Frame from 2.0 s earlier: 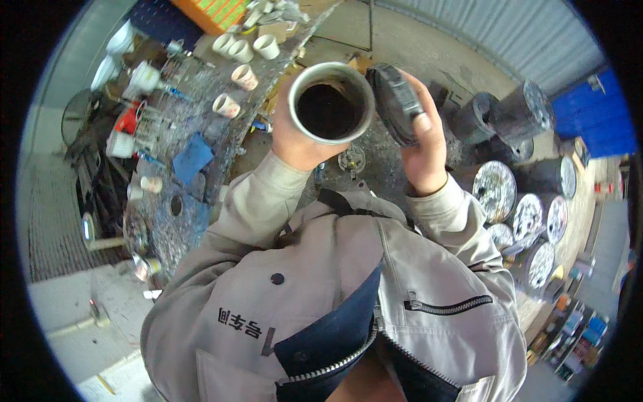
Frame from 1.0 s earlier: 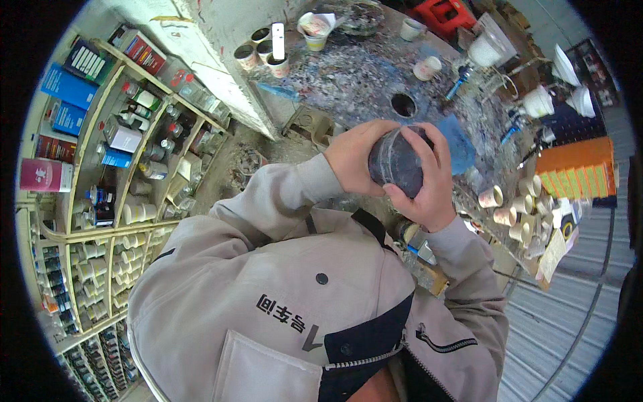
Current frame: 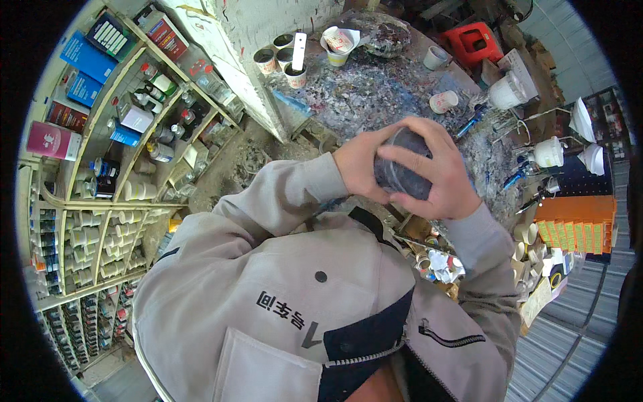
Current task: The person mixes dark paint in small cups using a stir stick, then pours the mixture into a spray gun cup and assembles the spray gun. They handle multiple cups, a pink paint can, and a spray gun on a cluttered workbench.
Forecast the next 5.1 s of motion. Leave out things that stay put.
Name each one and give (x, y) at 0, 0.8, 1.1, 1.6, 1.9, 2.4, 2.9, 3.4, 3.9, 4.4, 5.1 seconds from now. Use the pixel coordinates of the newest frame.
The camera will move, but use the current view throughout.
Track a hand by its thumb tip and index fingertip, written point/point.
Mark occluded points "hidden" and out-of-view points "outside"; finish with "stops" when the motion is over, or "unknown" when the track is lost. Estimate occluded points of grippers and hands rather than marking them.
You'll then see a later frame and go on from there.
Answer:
blue spray gun with grey cup: (385, 169) (357, 165) (408, 119) (512, 144) (519, 139) stops
large grey lid: (407, 164) (397, 134) (400, 71) (545, 121) (541, 119) (537, 120) (543, 125) stops
yellow cup of dark paint: (338, 56) (338, 56) (338, 56) (338, 56) (338, 56) (338, 56) (338, 56) (338, 56) (338, 61) (420, 74) (427, 76)
white paper strainer with a paper cup inside: (340, 40) (340, 40) (340, 40) (340, 40) (340, 40) (340, 40) (340, 40) (340, 40) (340, 40) (422, 56) (432, 60)
left hand: (392, 198)/(414, 136) (381, 168)/(378, 107) (421, 123)/(408, 82) (436, 186)/(452, 154) (352, 176)/(351, 155) (343, 177)/(341, 157) (348, 165)/(342, 148) (313, 137)/(311, 127) (259, 133)/(261, 126) (233, 155)/(233, 151) (217, 174)/(218, 169)
right hand: (399, 191)/(391, 149) (361, 159)/(384, 100) (387, 168)/(426, 131) (479, 163)/(480, 165) (492, 151)/(490, 156) (496, 151)/(505, 152) (497, 125)/(487, 119) (346, 85)/(356, 78) (327, 61)/(345, 59) (407, 75)/(423, 73) (412, 75)/(431, 76)

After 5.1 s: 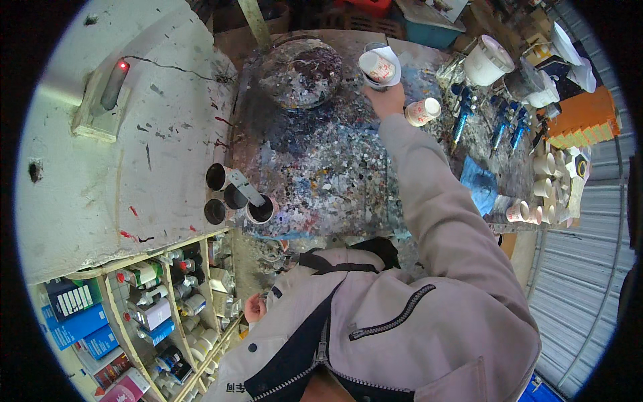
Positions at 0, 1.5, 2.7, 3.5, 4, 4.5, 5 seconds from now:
white paper strainer with a paper cup inside: (380, 67) (381, 70) (371, 58) (362, 49) (367, 47) (372, 41) (371, 42)
flat metal stir stick: hidden hidden (397, 87) (410, 97) (397, 100) (400, 101) (406, 116)
left hand: (259, 299)/(256, 294) (369, 92)/(370, 62) (364, 61)/(352, 47) (360, 50)/(349, 36) (364, 52)/(354, 36) (369, 41)/(359, 26) (366, 42)/(356, 27)
right hand: (363, 90)/(381, 76) (388, 55)/(394, 62) (406, 105)/(401, 95) (415, 112)/(416, 105) (406, 115)/(400, 113) (408, 118)/(401, 116) (417, 139)/(409, 137)

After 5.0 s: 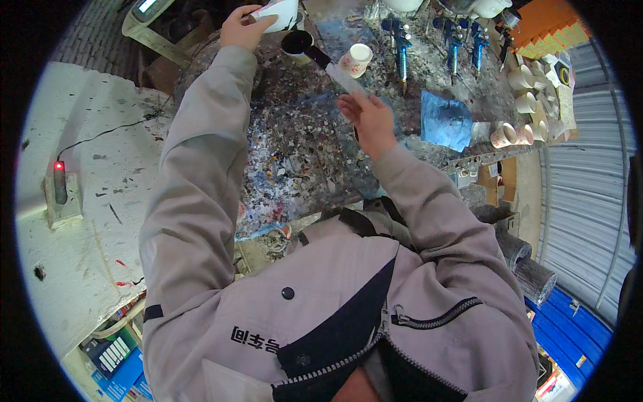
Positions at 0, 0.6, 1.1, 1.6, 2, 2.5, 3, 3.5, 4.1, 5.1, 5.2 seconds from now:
white paper strainer with a paper cup inside: (277, 14) (292, 29) (295, 39) (290, 37) stops
flat metal stir stick: (337, 72) (445, 162) (514, 249) (514, 332) (488, 372) (475, 379) (482, 370) (475, 366) (478, 368) (464, 344) (464, 344)
left hand: (271, 17)/(258, 7) (301, 44)/(291, 19) (336, 86)/(346, 42) (482, 255)/(492, 243) (437, 237)/(442, 225) (413, 212)/(413, 199) (416, 215)/(417, 206) (400, 205)/(403, 197) (420, 228)/(423, 217) (381, 208)/(385, 201) (369, 204)/(374, 198)
right hand: (358, 92)/(351, 92) (461, 202)/(457, 198) (516, 282)/(512, 280) (508, 348)/(507, 347) (493, 381)/(491, 379) (477, 388)/(476, 387) (477, 382)/(477, 379) (473, 373)/(477, 369) (464, 384)/(473, 379) (464, 345)/(460, 343) (465, 344)/(461, 343)

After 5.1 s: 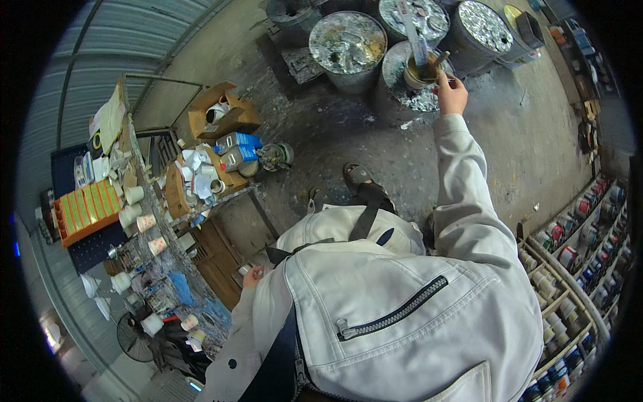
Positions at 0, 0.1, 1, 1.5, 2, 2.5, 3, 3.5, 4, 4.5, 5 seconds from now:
small black spray gun with metal cup: hidden hidden hidden (122, 246) (122, 246) (122, 246) (130, 238) (121, 245) (143, 269) stops
small black lid: hidden hidden hidden (113, 253) (113, 253) (113, 253) (117, 247) (121, 253) (126, 261) (127, 265) (124, 267)
left hand: (265, 272)/(261, 266) (267, 277)/(264, 270) (308, 266)/(308, 271) (260, 289)/(266, 293) (183, 308)/(190, 311) (141, 257)/(141, 256) (136, 223)/(140, 231) (131, 242)/(128, 238) (153, 264)/(164, 269) (156, 268)/(165, 268) (158, 265)/(159, 266)
right hand: (439, 71)/(440, 73) (437, 68)/(442, 70) (346, 158)/(365, 159) (287, 151)/(298, 138) (287, 170)/(293, 164) (292, 156)/(300, 153) (307, 152)/(314, 151) (310, 149)/(317, 148) (310, 129)/(318, 125) (233, 143)/(240, 146) (130, 269)/(131, 251)

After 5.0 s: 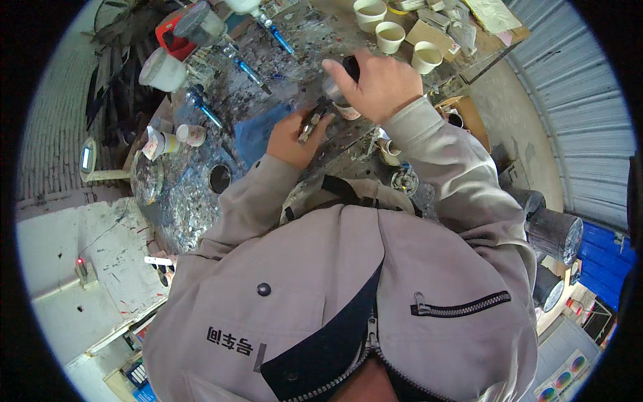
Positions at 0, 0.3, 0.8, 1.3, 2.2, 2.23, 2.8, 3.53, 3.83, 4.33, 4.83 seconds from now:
small black spray gun with metal cup: (323, 104) (307, 114) (313, 116) (311, 116) (311, 116) (312, 116) (325, 69) (347, 62) (355, 56) (360, 52) (260, 81)
small black lid: (351, 68) (327, 70) (333, 86) (347, 92) (421, 88) (422, 92) (404, 57) (394, 73) (396, 76) (399, 74) (311, 80)
left hand: (329, 123)/(320, 116) (319, 131)/(311, 122) (324, 132)/(323, 121) (320, 129)/(314, 109) (315, 129)/(312, 113) (316, 128)/(312, 112) (325, 83)/(309, 77) (340, 72)/(322, 55) (340, 64)/(323, 48) (337, 54)/(329, 40) (240, 92)/(228, 83)
right hand: (328, 66)/(364, 69) (310, 72)/(346, 69) (329, 102)/(354, 70) (341, 131)/(343, 46) (420, 98)/(422, 76) (423, 100)/(424, 81) (401, 73)/(410, 48) (390, 84)/(395, 59) (387, 87)/(399, 64) (390, 87)/(402, 64) (312, 99)/(315, 65)

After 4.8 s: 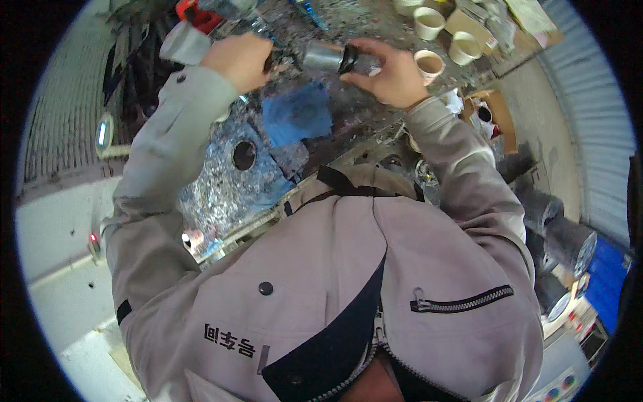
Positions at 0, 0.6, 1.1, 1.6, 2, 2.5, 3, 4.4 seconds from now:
small black spray gun with metal cup: (293, 57) (250, 130) (248, 131) (250, 146) (237, 138) (260, 152) (246, 158) (240, 171)
small black lid: (349, 59) (288, 98) (309, 96) (319, 96) (314, 98) (307, 101) stops
left hand: (270, 68)/(258, 57) (236, 144)/(233, 140) (235, 147)/(234, 142) (237, 161)/(233, 159) (239, 151)/(241, 161) (251, 167)/(273, 171) (235, 173)/(260, 178) (230, 179)/(254, 192)
right hand: (348, 80)/(353, 45) (292, 111)/(285, 89) (313, 108)/(300, 89) (322, 104)/(311, 88) (293, 99)/(299, 99) (267, 139)/(282, 162) (261, 159)/(266, 161) (254, 175)/(257, 170)

